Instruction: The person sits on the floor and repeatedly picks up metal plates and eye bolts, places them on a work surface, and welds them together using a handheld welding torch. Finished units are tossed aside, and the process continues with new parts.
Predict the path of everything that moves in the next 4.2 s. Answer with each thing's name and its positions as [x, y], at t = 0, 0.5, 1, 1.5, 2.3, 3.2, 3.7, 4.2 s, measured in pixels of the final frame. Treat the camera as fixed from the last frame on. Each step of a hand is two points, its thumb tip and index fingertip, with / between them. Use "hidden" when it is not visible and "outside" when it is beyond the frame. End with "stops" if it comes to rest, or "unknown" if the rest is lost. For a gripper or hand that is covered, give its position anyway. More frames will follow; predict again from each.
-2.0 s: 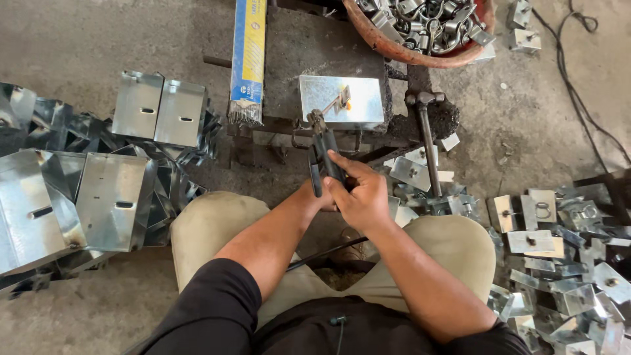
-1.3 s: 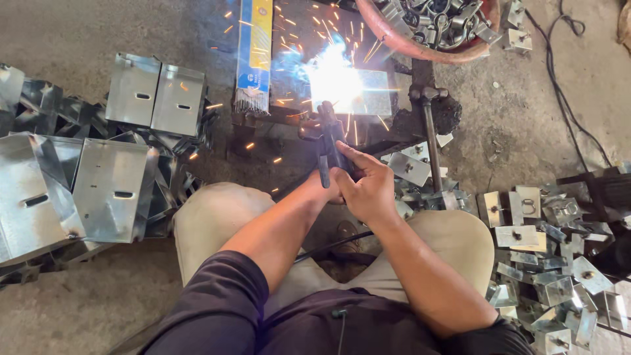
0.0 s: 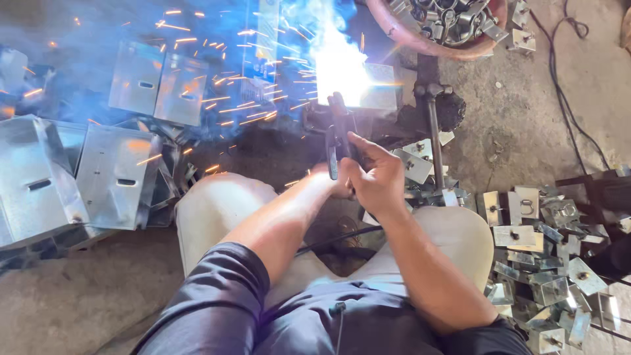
welding electrode holder: [339, 136] [523, 209] [453, 300] [452, 308] hidden hidden hidden [497, 281]
folded metal plate with eye bolt: [357, 87] [357, 87] [369, 97] [485, 211] outside hidden hidden hidden
slotted folded metal plate: [30, 181] [30, 181] hidden hidden hidden [43, 161] [329, 167] [403, 134]
left hand: [365, 198]/[365, 174] [362, 136]/[361, 96] [338, 123]/[352, 56] [505, 236]/[551, 210] [256, 169]/[258, 128] [102, 162]/[64, 166] [270, 137]/[271, 145] [390, 149]/[369, 146]
right hand: [346, 160]/[352, 131] [572, 217]/[520, 203] [448, 298]/[423, 282] [442, 304]/[431, 312] [468, 291]/[460, 292] [458, 169]/[459, 170] [424, 165]/[420, 160] [408, 162]/[408, 159]

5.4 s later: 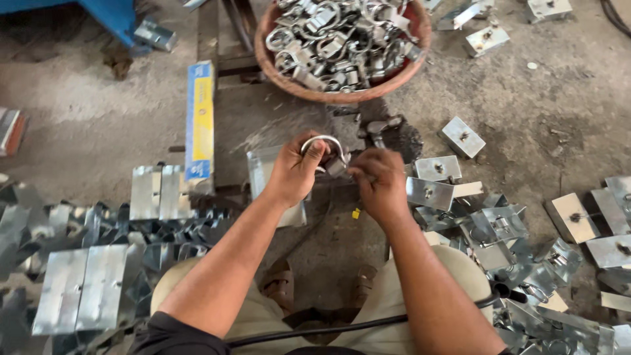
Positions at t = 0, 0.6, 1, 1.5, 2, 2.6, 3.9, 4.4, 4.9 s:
welding electrode holder: [512, 308] [512, 308] hidden hidden hidden hidden [507, 266] [418, 150] [323, 175]
slotted folded metal plate: [268, 179] [268, 179] [268, 179] [268, 179] [268, 179] [265, 177] [276, 147] stops
steel ring eye bolt: [327, 157] [277, 162] [281, 167] [281, 161] [298, 159] [266, 171] [272, 141] stops
steel hammer: [380, 136] [391, 144] [373, 143] [312, 197] [322, 184] [377, 159] [379, 166] stops
left hand: [320, 140]/[324, 149] [279, 147]/[277, 142] [283, 150]/[278, 145] [286, 149]/[286, 146] [292, 151]/[292, 132] [256, 161]/[252, 158] [272, 138]/[265, 135] [268, 139]/[265, 134] [264, 137]/[260, 133]
right hand: [352, 170]/[361, 154] [393, 174]/[409, 153] [379, 187]/[398, 161] [328, 226]/[333, 201] [328, 230]/[333, 209] [402, 191]/[406, 169] [514, 261]/[548, 253] [436, 172]/[443, 155] [334, 198]/[347, 173]

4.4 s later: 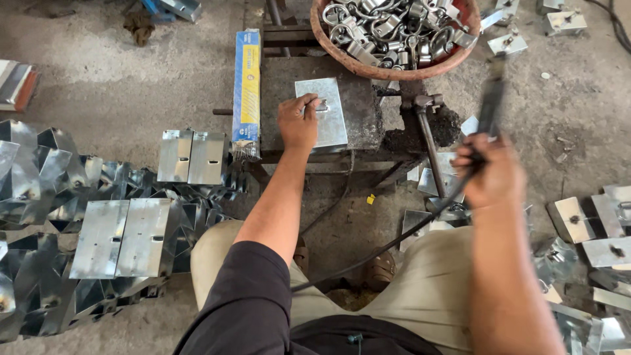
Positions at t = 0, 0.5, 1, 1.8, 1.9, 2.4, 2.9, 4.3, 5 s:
welding electrode holder: [489, 110] [392, 131] [384, 138] [369, 143] [368, 144] [367, 145] [366, 146] [364, 142] [402, 130]
left hand: [317, 103]/[314, 98] [316, 99]/[311, 95] [317, 98]/[313, 96] [317, 98]/[314, 95] [317, 97]/[314, 95] [313, 98]/[313, 95] [310, 101]/[311, 94] [314, 101]/[313, 98] [303, 97]/[297, 94]
right hand: [487, 140]/[491, 127] [388, 158]/[397, 138] [384, 156]/[384, 150] [369, 165]/[372, 158] [369, 165]/[371, 157] [365, 166]/[368, 157] [364, 166]/[367, 157] [363, 164]/[367, 153] [401, 145]/[395, 141]

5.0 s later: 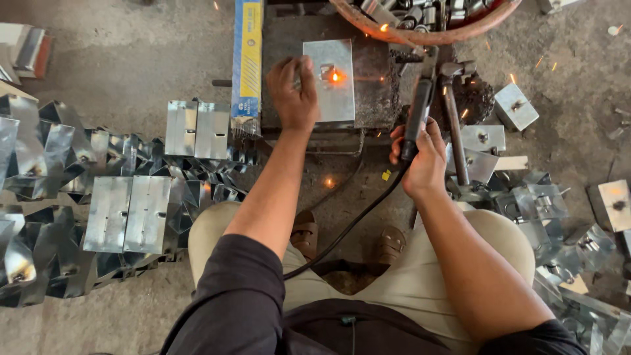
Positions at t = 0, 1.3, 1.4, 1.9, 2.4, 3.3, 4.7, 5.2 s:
welding electrode holder: [419, 108] [457, 115] [455, 118] [410, 139] [403, 142] [410, 143] [339, 166] [342, 156]
slotted folded metal plate: [330, 81] [354, 92] [348, 111] [350, 107] [352, 102] [349, 104] [324, 113] [324, 113]
steel ring eye bolt: [329, 74] [339, 69] [347, 108] [348, 102] hidden hidden [339, 111] hidden
left hand: [310, 66]/[304, 61] [321, 122]/[309, 83] [313, 138]/[303, 82] [302, 143]/[294, 83] [305, 138]/[295, 92] [307, 137]/[296, 84] [372, 224]/[375, 202] [378, 219]/[385, 190]
right hand: [418, 124]/[413, 118] [443, 142]/[452, 118] [436, 144]/[448, 119] [396, 165]/[423, 132] [392, 163]/[415, 132] [394, 164]/[418, 131] [347, 190]/[346, 167] [350, 180]/[352, 157]

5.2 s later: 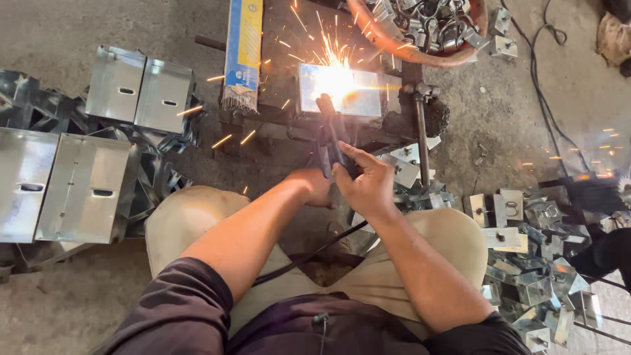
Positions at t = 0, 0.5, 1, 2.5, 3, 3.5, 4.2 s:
welding electrode holder: [332, 141] [332, 138] [335, 136] [431, 284] [429, 300] [445, 299] hidden
slotted folded metal plate: [340, 92] [340, 92] [340, 92] hidden outside hidden hidden
slotted folded metal plate: [88, 189] [88, 189] [88, 189] hidden hidden hidden [135, 166]
left hand: [332, 209]/[337, 182] [330, 209]/[319, 194] [333, 207]/[327, 192] unknown
right hand: [337, 166]/[342, 144] [338, 164]/[342, 141] [342, 162]/[345, 139] [444, 290]/[426, 284] [440, 308]/[436, 312] [473, 298]/[470, 299] [465, 150]/[469, 154]

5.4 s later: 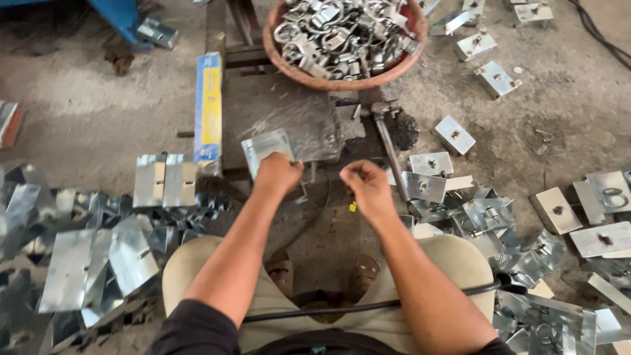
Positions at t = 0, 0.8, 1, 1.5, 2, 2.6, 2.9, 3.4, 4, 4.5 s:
slotted folded metal plate: [270, 155] [269, 170] [269, 170] [269, 170] [269, 170] [269, 170] [269, 170] [269, 170] [274, 176] [257, 140]
steel ring eye bolt: hidden hidden [371, 56] [270, 128] [265, 151] [266, 152] [278, 148] [283, 148] [269, 153] [255, 143]
steel hammer: [386, 143] [386, 143] [386, 143] [386, 143] [387, 130] [407, 72] [388, 196] [442, 191] [360, 141] [383, 131]
left hand: [302, 158]/[288, 162] [368, 69]/[357, 64] [375, 67]/[362, 67] [273, 131]/[266, 129] [264, 137]/[262, 136] [265, 132]/[257, 129] [280, 134]/[275, 130] [274, 134]/[266, 125] [262, 140]/[257, 128] [264, 163]/[256, 149]
right hand: [345, 172]/[346, 174] [345, 171]/[345, 170] [348, 170]/[347, 170] [380, 151]/[382, 151] [394, 165]/[403, 149] [390, 158]/[388, 152] [372, 209]/[377, 194] [366, 221]/[368, 202] [379, 180]/[389, 168] [392, 170]/[401, 150]

